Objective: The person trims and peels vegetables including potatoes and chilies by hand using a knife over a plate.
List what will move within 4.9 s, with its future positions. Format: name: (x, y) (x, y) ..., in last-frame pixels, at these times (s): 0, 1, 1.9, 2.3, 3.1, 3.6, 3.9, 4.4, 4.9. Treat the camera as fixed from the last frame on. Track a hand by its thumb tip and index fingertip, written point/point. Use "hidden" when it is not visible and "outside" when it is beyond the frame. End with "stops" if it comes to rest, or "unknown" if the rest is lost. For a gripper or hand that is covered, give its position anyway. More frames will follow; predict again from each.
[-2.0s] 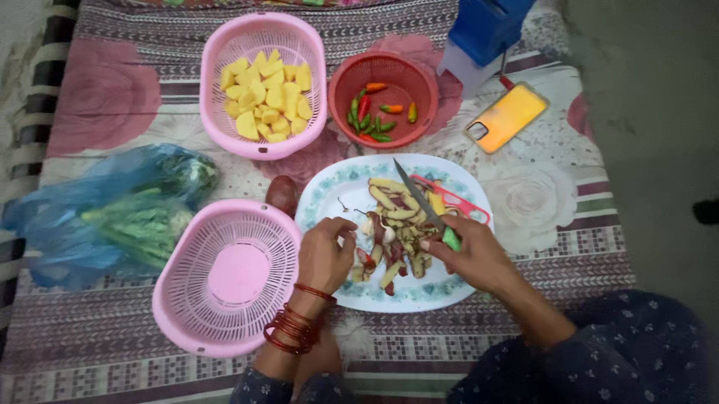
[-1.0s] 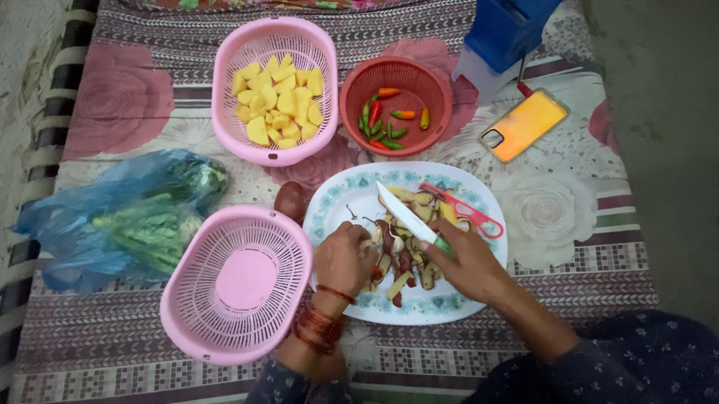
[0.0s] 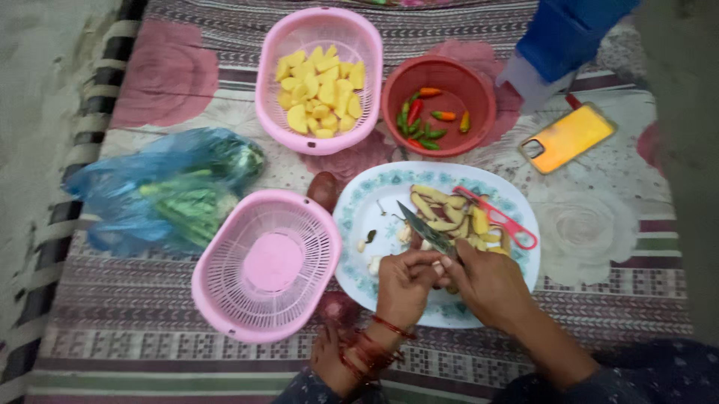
green-handled knife: (436, 239) (434, 244) (463, 238) (470, 242) (482, 237) (482, 234) (475, 229) (460, 216) (449, 228)
garlic clove: (442, 265) hidden (441, 258) (444, 256) (454, 250) (443, 243) (445, 136) (448, 121) (448, 121)
left hand: (440, 265)/(445, 258) (435, 265)/(434, 259) (433, 259)/(434, 257) (435, 253)/(436, 254) (434, 266)/(437, 259) (439, 251)/(440, 235) (426, 169)/(424, 148) (407, 238)/(411, 229) (413, 230)/(413, 226)
right hand: (446, 260)/(461, 259) (447, 256)/(455, 284) (446, 264)/(444, 258) (451, 260)/(445, 251) (459, 255)/(454, 235) (455, 247)/(451, 232) (454, 243)/(453, 236) (466, 241)/(467, 212) (448, 250)/(456, 238)

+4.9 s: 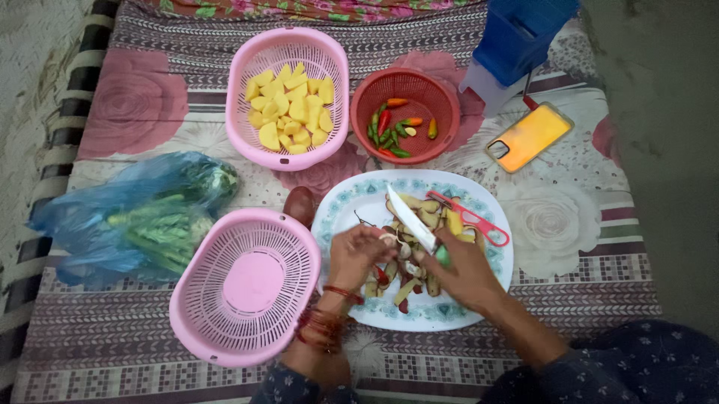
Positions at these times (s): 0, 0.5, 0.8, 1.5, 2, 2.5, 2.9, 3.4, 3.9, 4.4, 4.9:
green-handled knife: (424, 233) (415, 235) (418, 239) (414, 241) (414, 242) (402, 252) (418, 242) (428, 237) (433, 238) (447, 241) (444, 242)
garlic clove: (388, 238) (408, 252) (411, 261) (411, 263) (412, 257) (406, 266) (397, 247) (403, 254) (414, 262) (415, 255) (415, 256)
left hand: (388, 239)/(389, 235) (409, 257)/(413, 248) (410, 260)/(417, 250) (412, 261)/(416, 251) (410, 259)/(415, 256) (403, 259)/(411, 255) (390, 250)/(394, 242) (403, 263)/(404, 248) (414, 266)/(412, 249) (406, 264)/(404, 256) (407, 257)/(410, 257)
right hand: (423, 256)/(431, 243) (414, 259)/(429, 249) (417, 259)/(429, 253) (417, 256)/(428, 264) (418, 255)/(432, 264) (414, 268)/(424, 260) (420, 268)/(432, 257) (429, 254)/(442, 249) (416, 267)/(414, 258) (425, 255)/(419, 251) (420, 259)/(418, 252)

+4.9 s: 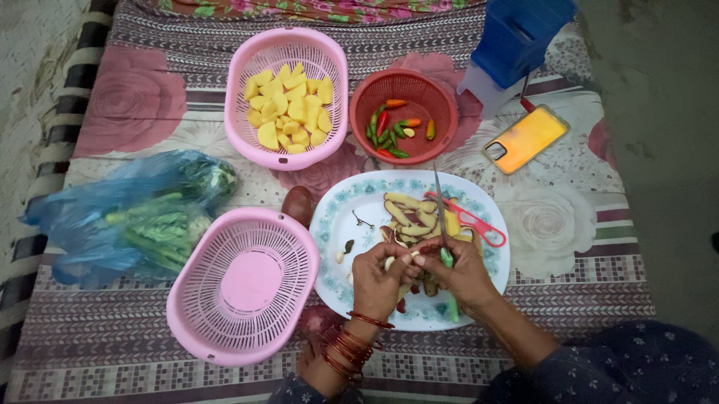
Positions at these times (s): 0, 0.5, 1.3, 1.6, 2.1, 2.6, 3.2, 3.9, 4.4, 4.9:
green-handled knife: (444, 241) (443, 245) (447, 242) (449, 240) (457, 236) (456, 235) (429, 231) (434, 237) (444, 238) (449, 229)
garlic clove: (415, 255) (410, 254) (411, 249) (413, 248) (420, 245) (409, 197) (397, 142) stops
garlic clove: (389, 263) (384, 261) (382, 255) (382, 255) (382, 254) (385, 182) (395, 226) (408, 248) (409, 245) (414, 241)
left hand: (407, 256)/(410, 256) (404, 251)/(408, 254) (397, 245)/(396, 244) (399, 247)/(396, 246) (414, 261)/(407, 256) (407, 179)/(405, 171) (398, 234)/(398, 221) (410, 255)/(414, 236) (404, 246)/(399, 234) (408, 250)/(409, 243)
right hand: (420, 259)/(417, 251) (417, 258)/(413, 249) (418, 254)/(415, 241) (423, 250)/(416, 244) (425, 248)/(428, 240) (433, 237)/(430, 233) (435, 238)/(429, 226) (414, 256)/(413, 246) (421, 248)/(416, 243) (420, 247)/(419, 233)

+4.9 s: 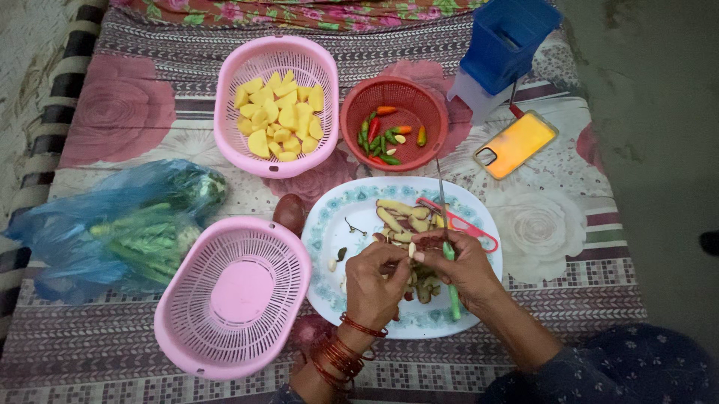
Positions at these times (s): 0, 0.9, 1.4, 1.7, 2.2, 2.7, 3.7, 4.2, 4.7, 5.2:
left hand: (406, 258)/(406, 252) (410, 261)/(399, 266) (399, 258)/(394, 269) (406, 268)/(406, 251) (410, 267)/(407, 263) (415, 263)/(404, 266) (409, 261)/(410, 265) (410, 257)/(405, 254) (406, 252)/(399, 253) (412, 294)/(414, 285)
right hand: (418, 256)/(417, 242) (416, 259)/(409, 252) (422, 255)/(418, 248) (419, 261)/(414, 250) (419, 265)/(418, 253) (420, 263)/(418, 253) (421, 261)/(419, 251) (421, 260)/(418, 242) (425, 258)/(418, 245) (431, 251)/(435, 233)

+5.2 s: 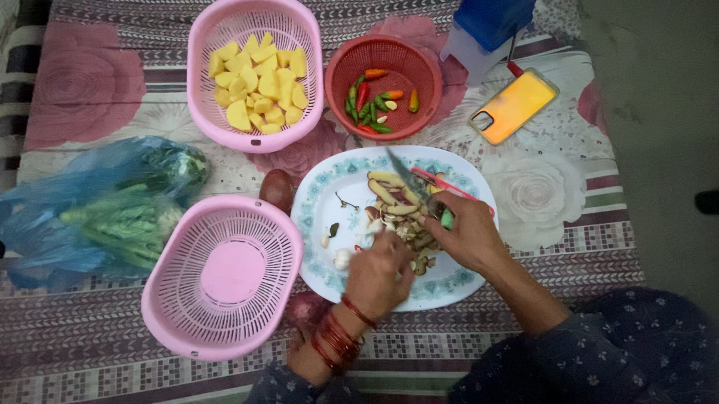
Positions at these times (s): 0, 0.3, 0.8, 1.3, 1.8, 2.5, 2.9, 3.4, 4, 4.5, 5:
green-handled knife: (428, 200) (456, 193) (433, 208) (432, 199) (442, 190) (433, 191) (439, 189) (445, 168) (429, 181) (431, 197) (427, 214)
garlic clove: hidden hidden hidden (382, 209) (363, 205) (368, 205) (380, 151) (389, 118) stops
garlic clove: (325, 240) (325, 240) (325, 240) (325, 240) (325, 240) (325, 240) (325, 240) (325, 240) (325, 240) (363, 228) (405, 215)
pile of potato peels: (402, 217) (402, 217) (402, 217) (405, 223) (406, 220) (417, 202) stops
left hand: (405, 265)/(406, 256) (411, 283)/(408, 272) (365, 235)/(361, 227) (381, 209)/(383, 212) (364, 210)/(362, 209) (366, 213)/(366, 208) (379, 159)/(374, 153) (374, 193)/(374, 188) (334, 213)/(334, 205) (345, 218)/(344, 212) (403, 222)/(407, 209)
right hand: (424, 221)/(428, 202) (451, 224)/(461, 194) (438, 233)/(442, 203) (421, 224)/(420, 207) (435, 212)/(435, 197) (427, 216)/(432, 208) (433, 215)/(442, 190) (443, 191)/(447, 158) (424, 200)/(431, 179) (435, 213)/(439, 198) (419, 233)/(431, 220)

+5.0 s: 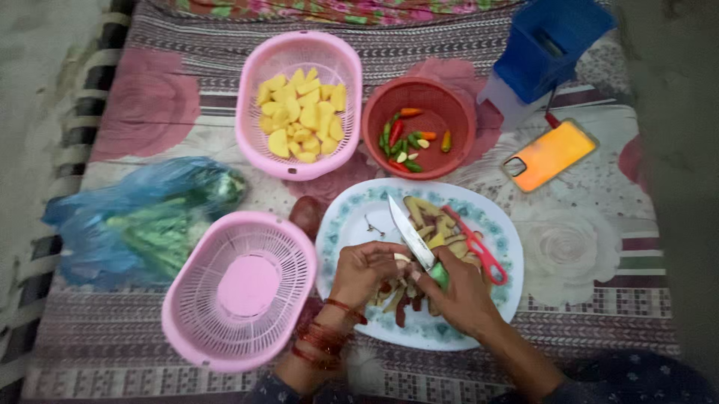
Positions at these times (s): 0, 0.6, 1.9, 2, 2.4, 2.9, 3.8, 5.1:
green-handled knife: (425, 255) (418, 258) (430, 232) (425, 232) (409, 244) (436, 239) stops
garlic clove: (401, 258) (411, 271) hidden hidden hidden (411, 255) (418, 260) (419, 257)
left hand: (401, 263)/(405, 249) (409, 278)/(415, 270) (398, 263)/(397, 246) (395, 257)/(395, 245) (403, 258)/(395, 254) (405, 263)/(410, 251) (416, 266)/(409, 267) (416, 264)/(408, 265)
right hand: (416, 274)/(429, 260) (416, 279)/(431, 274) (436, 248)/(437, 257) (436, 249)/(435, 256) (415, 262)/(420, 270) (424, 263)/(426, 245) (421, 264)/(423, 258) (422, 264)/(424, 255)

